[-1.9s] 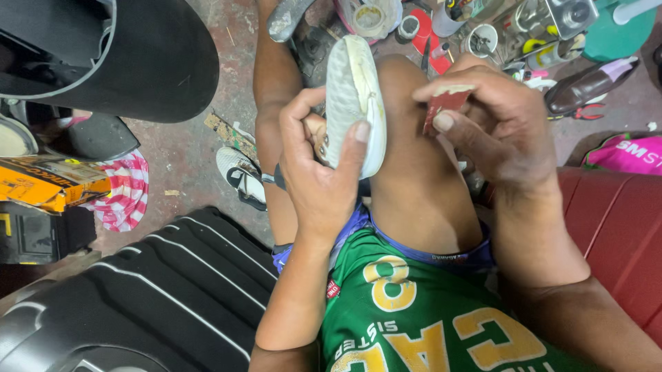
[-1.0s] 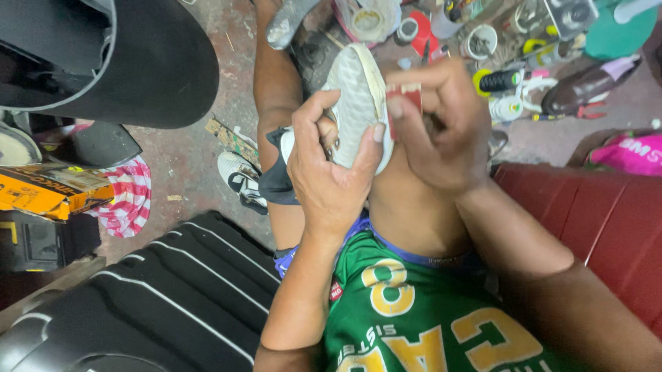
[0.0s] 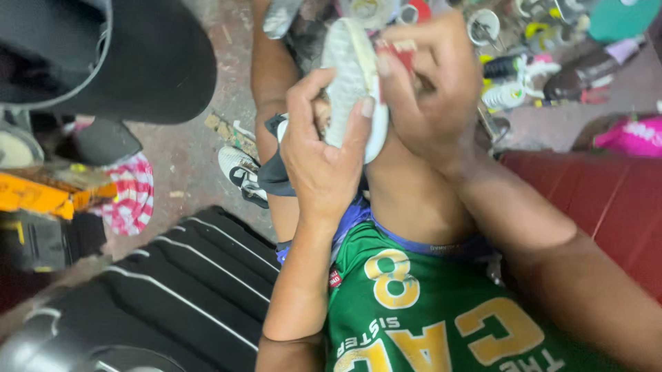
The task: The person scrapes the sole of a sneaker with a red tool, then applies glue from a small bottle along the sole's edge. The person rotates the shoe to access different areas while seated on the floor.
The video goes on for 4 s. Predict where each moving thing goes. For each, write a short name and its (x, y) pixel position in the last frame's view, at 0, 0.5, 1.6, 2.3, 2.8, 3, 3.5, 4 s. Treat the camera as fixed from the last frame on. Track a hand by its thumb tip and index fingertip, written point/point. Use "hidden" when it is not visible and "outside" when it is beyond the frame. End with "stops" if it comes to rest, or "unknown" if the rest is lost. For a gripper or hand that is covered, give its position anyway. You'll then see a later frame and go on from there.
white sneaker with dark sole patches: (353, 91) (344, 113) (363, 102) (360, 106) (375, 100) (381, 101) (386, 112) (378, 111)
folded red sandpaper: (394, 62) (442, 108) (429, 128) (423, 125) (449, 109) (454, 115) (455, 123) (471, 98)
left hand: (363, 102)/(326, 77) (338, 82)/(317, 72) (362, 73)/(330, 61) (359, 74)/(330, 64) (386, 119)/(345, 95) (391, 128)/(347, 99) (399, 142)/(357, 111) (385, 134)/(349, 108)
right hand: (385, 66)/(394, 58) (426, 101)/(444, 84) (401, 125)/(408, 110) (396, 129)/(407, 116) (419, 118)/(427, 105) (419, 121)/(431, 113) (420, 134)/(430, 127) (452, 115)/(455, 85)

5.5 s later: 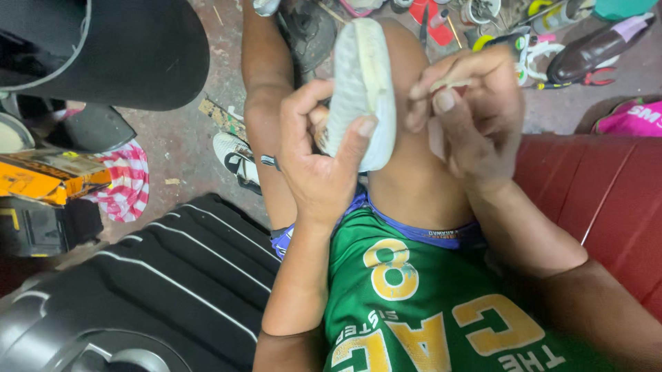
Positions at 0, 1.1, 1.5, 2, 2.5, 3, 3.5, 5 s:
white sneaker with dark sole patches: (362, 98) (370, 113) (370, 134) (382, 135) (385, 140) (396, 147) (363, 141) (348, 120)
folded red sandpaper: (447, 101) (446, 95) (435, 103) (441, 86) (442, 94) (445, 96) (439, 99) (420, 81)
left hand: (370, 121)/(332, 95) (382, 136)/(345, 99) (363, 139)/(349, 110) (362, 122)/(360, 115) (367, 114)/(363, 119) (373, 122)/(372, 127) (313, 116)/(323, 120) (308, 136)/(292, 67)
right hand: (440, 99)/(452, 76) (401, 94)/(416, 88) (395, 115)/(403, 102) (392, 113)/(405, 76) (397, 127)/(401, 71) (395, 132)/(404, 81) (417, 115)/(404, 89) (391, 83)/(397, 50)

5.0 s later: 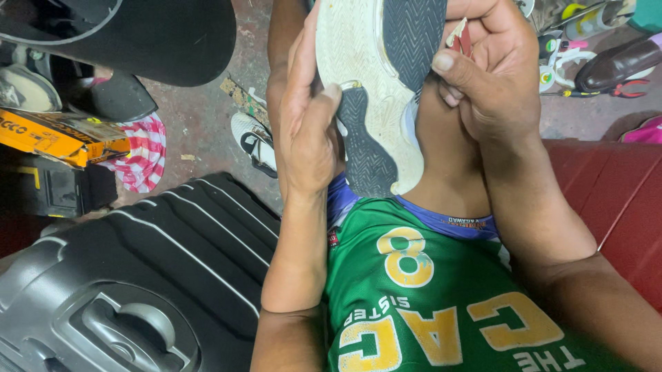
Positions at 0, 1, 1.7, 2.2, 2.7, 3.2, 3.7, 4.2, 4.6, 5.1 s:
white sneaker with dark sole patches: (378, 77) (402, 61) (410, 58) (413, 54) (401, 60) (405, 60) (401, 63) (396, 71) (403, 73) (415, 74)
folded red sandpaper: (459, 38) (484, 42) (452, 60) (416, 81) (400, 76) (401, 74) (423, 41) (442, 3) (431, 19) (431, 34)
left hand: (335, 93)/(326, 16) (362, 109)/(354, 34) (370, 101)/(359, 38) (394, 93)/(378, 34) (379, 88)/(362, 31) (377, 85)/(361, 27) (377, 83)/(360, 29) (365, 87)/(362, 80) (375, 100)/(364, 88) (401, 75)/(396, 69)
right hand: (429, 37)/(438, 4) (476, 43)/(474, 25) (480, 89)/(487, 70) (423, 80)/(427, 74) (406, 74)/(420, 68) (410, 75)/(417, 70) (427, 43)/(444, 33) (422, 7)/(430, 5) (425, 25)/(429, 19) (426, 37)/(429, 30)

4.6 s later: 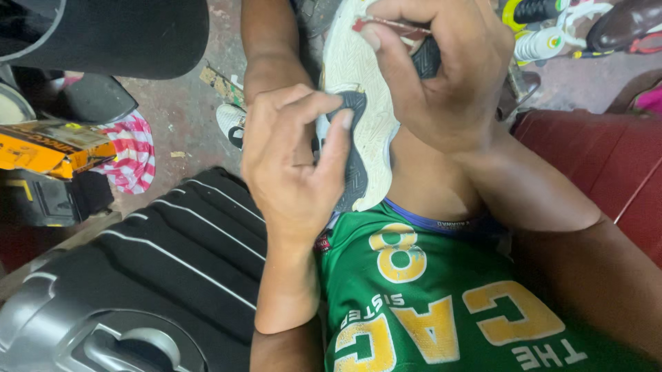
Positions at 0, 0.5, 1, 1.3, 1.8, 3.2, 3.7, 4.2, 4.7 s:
white sneaker with dark sole patches: (367, 88) (380, 89) (391, 86) (390, 88) (391, 92) (383, 87) (384, 90) (388, 88) (378, 90)
folded red sandpaper: (391, 27) (393, 44) (408, 36) (414, 34) (413, 32) (398, 38) (394, 47) (409, 36) (420, 28)
left hand: (342, 116)/(327, 108) (365, 90)/(358, 86) (368, 82)/(357, 76) (363, 90)/(351, 86) (367, 92)/(361, 82) (366, 83)/(357, 72) (371, 68)/(350, 64) (373, 90)/(371, 80) (293, 103)/(311, 97)
right hand: (386, 33)/(388, 28) (390, 45)/(389, 41) (401, 37)/(406, 27) (401, 29)/(412, 31) (406, 33)/(415, 30) (390, 42)/(394, 36) (384, 49)/(387, 40) (402, 40)/(410, 39) (410, 38)/(421, 25)

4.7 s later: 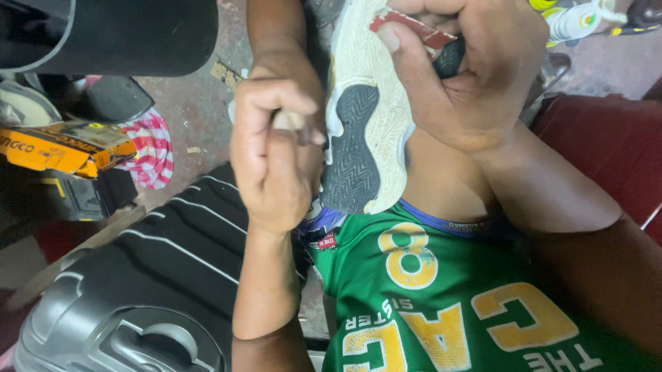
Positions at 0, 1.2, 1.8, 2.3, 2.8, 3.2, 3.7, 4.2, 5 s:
white sneaker with dark sole patches: (372, 95) (286, 21) outside outside (333, 31) (335, 63) (332, 98) (333, 110) (328, 112)
small translucent glue bottle: hidden hidden hidden hidden outside (565, 51) (476, 101) (456, 116) (446, 119)
left hand: (286, 112)/(303, 106) (292, 94)/(249, 50) (321, 50)/(287, 9) (312, 68)/(277, 8) (323, 110)/(271, 44) (329, 131)/(274, 68) (325, 171)/(266, 104) (325, 180)/(265, 114) (323, 180)/(262, 114)
right hand: (404, 40)/(415, 27) (444, 28)/(456, 2) outside outside outside (560, 74)/(558, 37) (459, 117)/(480, 70) (434, 135)/(459, 89) (430, 137)/(440, 82)

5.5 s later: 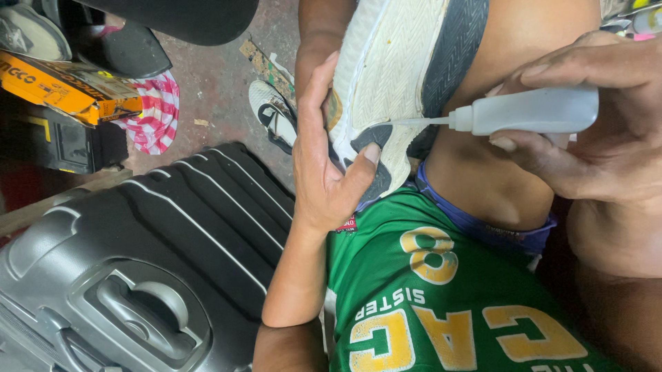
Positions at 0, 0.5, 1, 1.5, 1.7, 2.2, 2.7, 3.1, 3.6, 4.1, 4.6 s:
white sneaker with dark sole patches: (399, 83) (400, 83) (403, 80) (404, 77) (412, 77) (428, 72) (434, 71) (435, 72) (436, 69) (444, 74) (430, 96)
small translucent glue bottle: (528, 112) (526, 111) (534, 108) (586, 85) (561, 38) (569, 32) (568, 36) (572, 34) (569, 33) (569, 37) (559, 50)
left hand: (372, 152)/(331, 70) (373, 151)/(333, 69) (375, 149)/(336, 67) (376, 144)/(339, 64) (382, 139)/(350, 61) (396, 124)/(368, 58) (403, 120)/(379, 62) (403, 118)/(388, 76) (406, 118)/(397, 79) (419, 134)/(402, 79) (407, 112)/(399, 69)
right hand: (497, 132)/(539, 70) (498, 127)/(540, 65) (499, 130)/(541, 68) (512, 117)/(563, 53) (541, 62)/(568, 18) (566, 51)/(568, 21) (567, 51)/(570, 10) (569, 50)/(572, 9) (569, 48)/(562, 36) (565, 53)/(551, 61) (542, 70)/(551, 45)

